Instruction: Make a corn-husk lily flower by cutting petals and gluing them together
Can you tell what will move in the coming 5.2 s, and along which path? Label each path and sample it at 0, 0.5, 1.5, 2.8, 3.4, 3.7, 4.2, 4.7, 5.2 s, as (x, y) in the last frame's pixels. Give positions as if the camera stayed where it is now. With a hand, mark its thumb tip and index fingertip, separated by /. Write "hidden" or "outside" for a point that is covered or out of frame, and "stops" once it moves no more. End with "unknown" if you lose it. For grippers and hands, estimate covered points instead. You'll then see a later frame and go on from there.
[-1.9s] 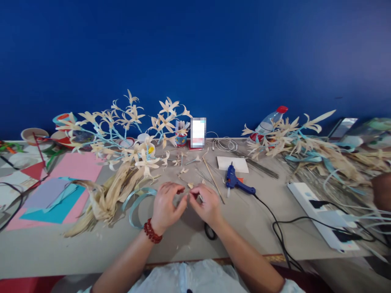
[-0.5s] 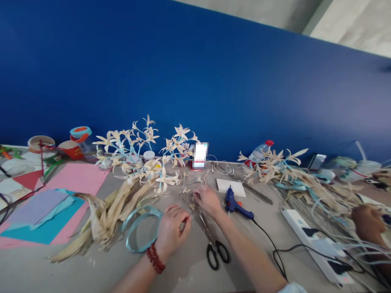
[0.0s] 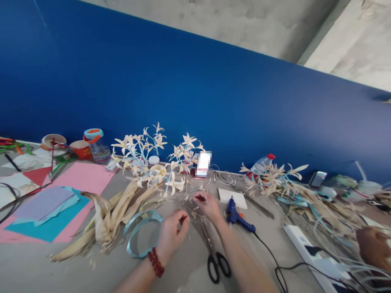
black-handled scissors: (213, 251) (213, 251) (211, 247) (204, 255) (199, 250) (198, 248) (199, 249) stops
small corn-husk petal: (197, 199) (193, 222) (191, 218) (191, 218) (191, 219) (191, 219) (191, 218) (192, 218) (194, 220)
right hand: (194, 198)/(193, 201) (195, 217)/(192, 217) (212, 243)/(212, 245) (199, 262)/(202, 264) (192, 256)/(197, 261) (192, 255)/(198, 261) (192, 255)/(199, 262) (194, 254)/(202, 264) (196, 257)/(202, 265)

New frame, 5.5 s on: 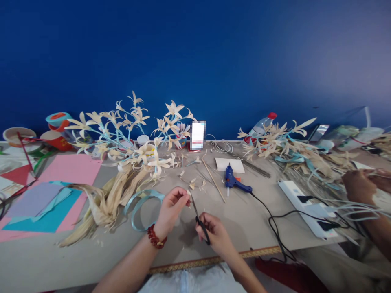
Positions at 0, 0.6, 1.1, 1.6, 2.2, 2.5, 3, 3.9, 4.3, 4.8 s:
black-handled scissors: (199, 221) (200, 221) (201, 220) (201, 220) (202, 221) (202, 221) (204, 221) (207, 218) (204, 223) (204, 223)
small corn-husk petal: (189, 194) (189, 194) (192, 197) (193, 197) (192, 197) (192, 198) (192, 198) (191, 197) (194, 184) hidden
left hand: (189, 194)/(188, 198) (190, 196)/(189, 198) (192, 198)/(191, 202) (193, 199)/(192, 202) (193, 200)/(192, 204) (194, 200)/(192, 204) (195, 201)/(191, 204) (191, 197)/(189, 200) stops
right hand: (194, 225)/(202, 230) (195, 226)/(204, 231) (197, 227)/(205, 230) (197, 227)/(205, 229) (198, 227)/(206, 232) (199, 227)/(208, 232) (199, 226)/(211, 231) (206, 213)/(206, 209) (197, 188)/(198, 190) (184, 173)/(184, 171)

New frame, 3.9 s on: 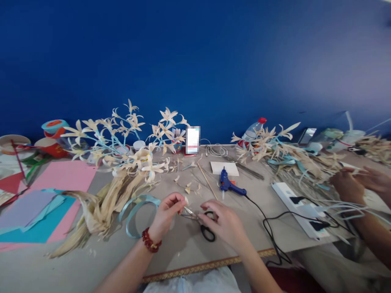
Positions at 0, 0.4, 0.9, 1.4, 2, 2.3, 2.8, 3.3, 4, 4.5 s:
small corn-husk petal: (186, 200) (189, 187) hidden hidden hidden hidden hidden hidden hidden hidden
small corn-husk petal: hidden hidden hidden hidden (190, 179) (190, 175) (184, 203) (181, 202) (182, 197) (180, 196)
left hand: (185, 200)/(184, 204) (183, 196)/(183, 198) (185, 198)/(184, 202) (184, 198)/(184, 202) (185, 198)/(183, 202) (184, 197)/(184, 202) (182, 198)/(183, 200) (182, 197)/(181, 203) (182, 199)/(182, 200) (180, 195)/(178, 197)
right hand: (201, 216)/(201, 212) (192, 191)/(192, 194) (179, 178)/(180, 175) (185, 175)/(184, 177) (191, 176)/(193, 180) (191, 172)/(192, 176) (180, 193)/(177, 194) (188, 204)/(181, 204) (188, 203)/(187, 204) (208, 228)/(206, 221)

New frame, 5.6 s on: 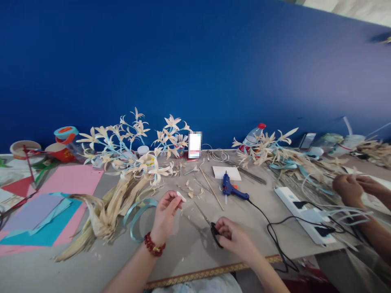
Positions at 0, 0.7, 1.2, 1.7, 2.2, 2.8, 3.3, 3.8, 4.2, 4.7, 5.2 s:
black-handled scissors: (210, 225) (197, 225) (196, 224) (196, 224) (197, 224) (199, 224) (202, 225) stops
small corn-husk petal: (181, 196) (184, 199) (184, 199) (184, 199) (184, 199) (185, 201) (188, 205) stops
left hand: (180, 197)/(178, 197) (184, 199)/(182, 200) (183, 198)/(181, 199) (183, 198)/(181, 199) (183, 199)/(181, 200) (185, 201)/(184, 203) (189, 205)/(188, 209) stops
right hand: (216, 236)/(217, 232) (195, 233)/(200, 232) (194, 232)/(200, 231) (192, 229)/(200, 231) (193, 229)/(202, 230) (195, 230)/(204, 233) (198, 235)/(206, 233) stops

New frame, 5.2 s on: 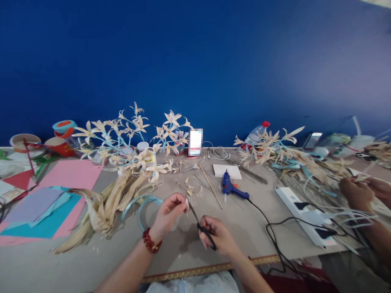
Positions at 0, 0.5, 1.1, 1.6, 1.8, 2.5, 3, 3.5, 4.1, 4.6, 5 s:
small corn-husk petal: (187, 203) (188, 204) (189, 205) (189, 206) (188, 206) (186, 203) (183, 195) (191, 181) hidden hidden hidden
left hand: (186, 203)/(185, 206) (188, 205)/(186, 208) (189, 206)/(187, 210) (190, 206)/(187, 210) (189, 206)/(187, 209) (185, 200)/(184, 204) (182, 194)/(182, 197) (190, 183)/(188, 186) (177, 186)/(178, 188) (156, 232)/(159, 231) (188, 198)/(193, 196)
right hand: (196, 233)/(205, 232) (203, 237)/(206, 235) (202, 235)/(206, 233) (201, 233)/(206, 233) (198, 231)/(207, 234) (202, 231)/(210, 230) (208, 228)/(206, 221) (209, 229)/(208, 223) stops

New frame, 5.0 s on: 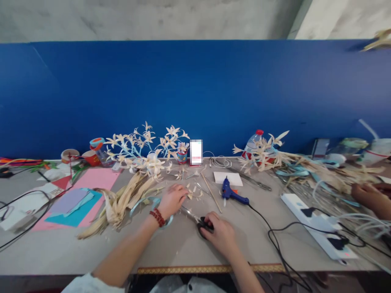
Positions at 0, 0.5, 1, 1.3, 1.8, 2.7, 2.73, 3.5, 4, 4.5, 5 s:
black-handled scissors: (199, 221) (201, 221) (199, 220) (199, 221) (209, 215) (190, 216) (188, 217) (189, 213) (182, 226) (189, 219) (197, 217)
short corn-husk scrap: (190, 196) (192, 195) (192, 188) (188, 195) (181, 209) (136, 240) (136, 240) hidden hidden hidden hidden
long thin corn-husk strip: hidden hidden hidden hidden hidden hidden hidden (177, 219) (178, 242) (184, 239) (182, 231)
left hand: (185, 196)/(190, 195) (191, 196)/(192, 197) (190, 192)/(188, 194) (185, 201)/(183, 201) (175, 207)/(179, 209) (127, 244)/(134, 240) (127, 245)/(134, 241) (122, 287)/outside (172, 229)/(173, 226) (177, 228)/(181, 220) (181, 223)/(183, 226)
right hand: (205, 227)/(206, 223) (205, 227)/(206, 223) (205, 227)/(206, 223) (205, 227)/(206, 223) (206, 218)/(209, 212) (180, 230)/(185, 216) (178, 231)/(182, 216) (178, 222)/(184, 211) (177, 243)/(180, 223) (184, 238)/(187, 218) (188, 225)/(191, 216)

